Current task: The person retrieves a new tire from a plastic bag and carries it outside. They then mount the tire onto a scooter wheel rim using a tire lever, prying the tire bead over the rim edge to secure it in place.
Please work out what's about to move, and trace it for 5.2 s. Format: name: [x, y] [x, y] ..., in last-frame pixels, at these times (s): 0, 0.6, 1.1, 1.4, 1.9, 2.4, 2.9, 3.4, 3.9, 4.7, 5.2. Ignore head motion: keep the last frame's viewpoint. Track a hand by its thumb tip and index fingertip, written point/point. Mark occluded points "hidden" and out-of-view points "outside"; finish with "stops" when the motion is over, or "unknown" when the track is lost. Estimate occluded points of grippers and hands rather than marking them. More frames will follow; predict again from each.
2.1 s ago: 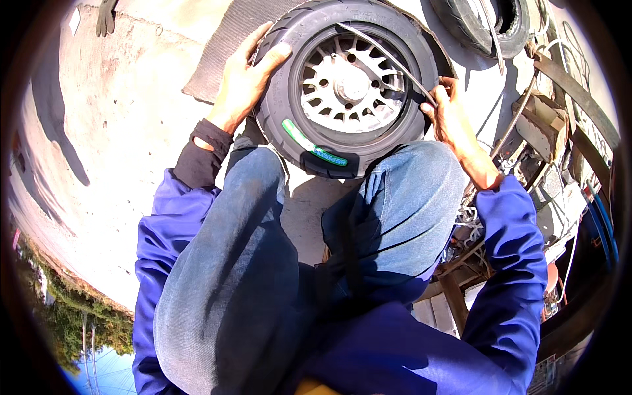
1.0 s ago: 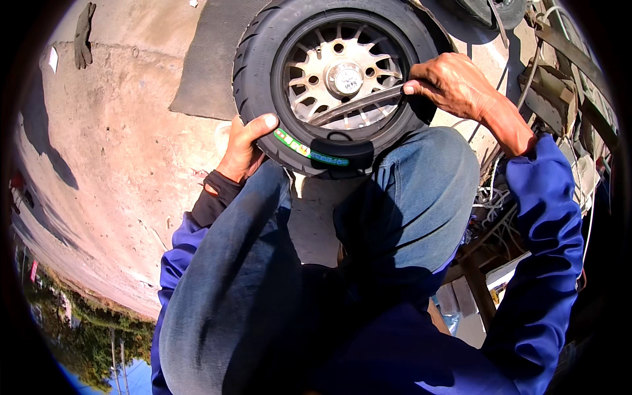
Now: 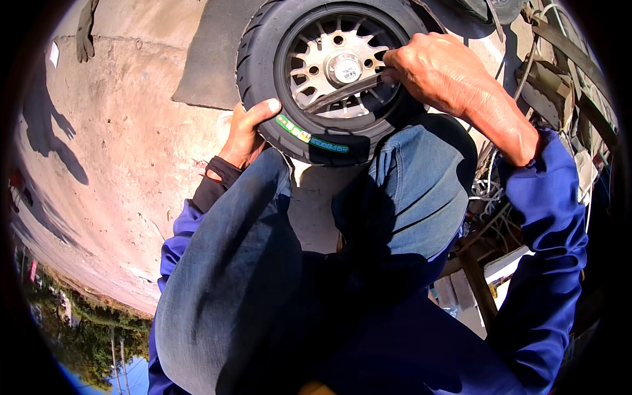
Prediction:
metal tire lever: [375, 80] [371, 103] [313, 172] [331, 183] [413, 72] [399, 67] [391, 63] [394, 61] [386, 55] [371, 55] [396, 99]
left hand: [274, 103]/[283, 87] [310, 39]/outside [303, 52]/[273, 12] [299, 52]/[272, 15] [291, 38]/[269, 12] [286, 36]/[259, 13] [286, 35]/[258, 14] [288, 35]/[261, 12] [288, 34]/[259, 14] [286, 34]/[260, 14] [297, 36]/[261, 12]
right hand: [393, 72]/[402, 65] [379, 107]/[389, 125] [309, 214]/[328, 184] [320, 206]/[331, 190] [452, 86]/[457, 93] [404, 65]/[428, 46] [404, 59]/[425, 40] [403, 62]/[419, 38] [387, 62]/[400, 36] [376, 58]/[376, 48] [406, 118]/[409, 107]

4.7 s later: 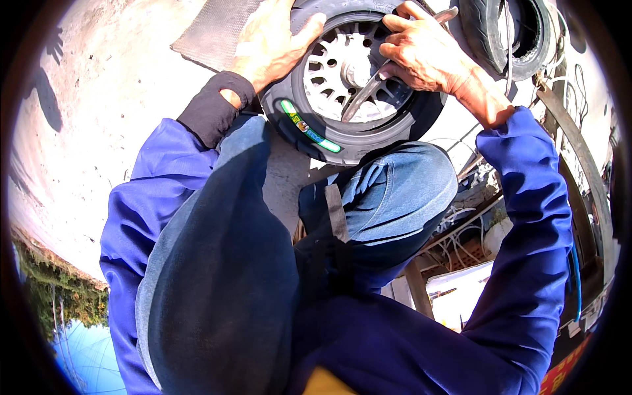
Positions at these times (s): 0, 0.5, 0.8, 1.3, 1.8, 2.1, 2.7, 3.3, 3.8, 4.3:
metal tire lever: [390, 67] [407, 118] [434, 102] [411, 84] [399, 76] [392, 69] [398, 71] [397, 81] [390, 83] [449, 113]
left hand: [321, 19]/outside [331, 24]/outside [334, 27]/outside [332, 25]/outside [334, 25]/outside [314, 31]/outside [297, 120]/[296, 78] [286, 106]/[298, 79] [280, 107]/[291, 81] [343, 4]/outside
right hand: [394, 72]/[398, 62] [411, 139]/[416, 129] [465, 112]/[455, 104] [412, 86]/[429, 79] [398, 82]/[418, 69] [390, 78]/[402, 63] [394, 75]/[411, 62] [388, 87]/[405, 69] [376, 86]/[396, 77] [448, 112]/[424, 109]

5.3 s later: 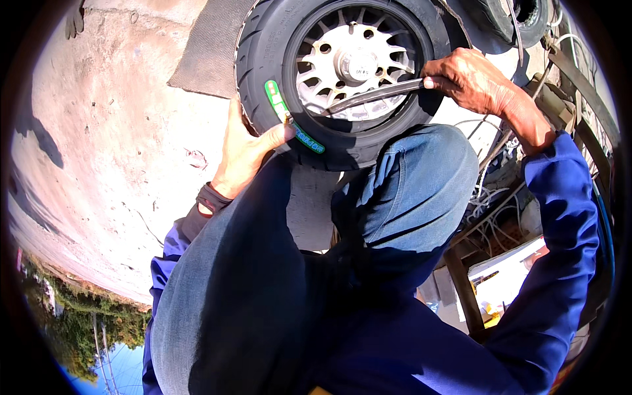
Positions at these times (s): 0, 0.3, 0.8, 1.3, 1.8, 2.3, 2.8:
metal tire lever: [405, 87] [400, 82] [404, 96] [391, 141] [409, 98] [405, 84] [397, 79]
left hand: [293, 128]/[260, 83] [291, 128]/[295, 93] [287, 108]/[261, 72] [317, 18]/outside [291, 31]/outside [284, 116]/[283, 87] [282, 114]/[287, 84]
right hand: [427, 81]/[434, 80] [418, 83]/[422, 74] [419, 98]/[422, 93] [385, 151]/[369, 129] [445, 97]/[448, 95] [427, 81]/[434, 76] [409, 75]/[416, 69]

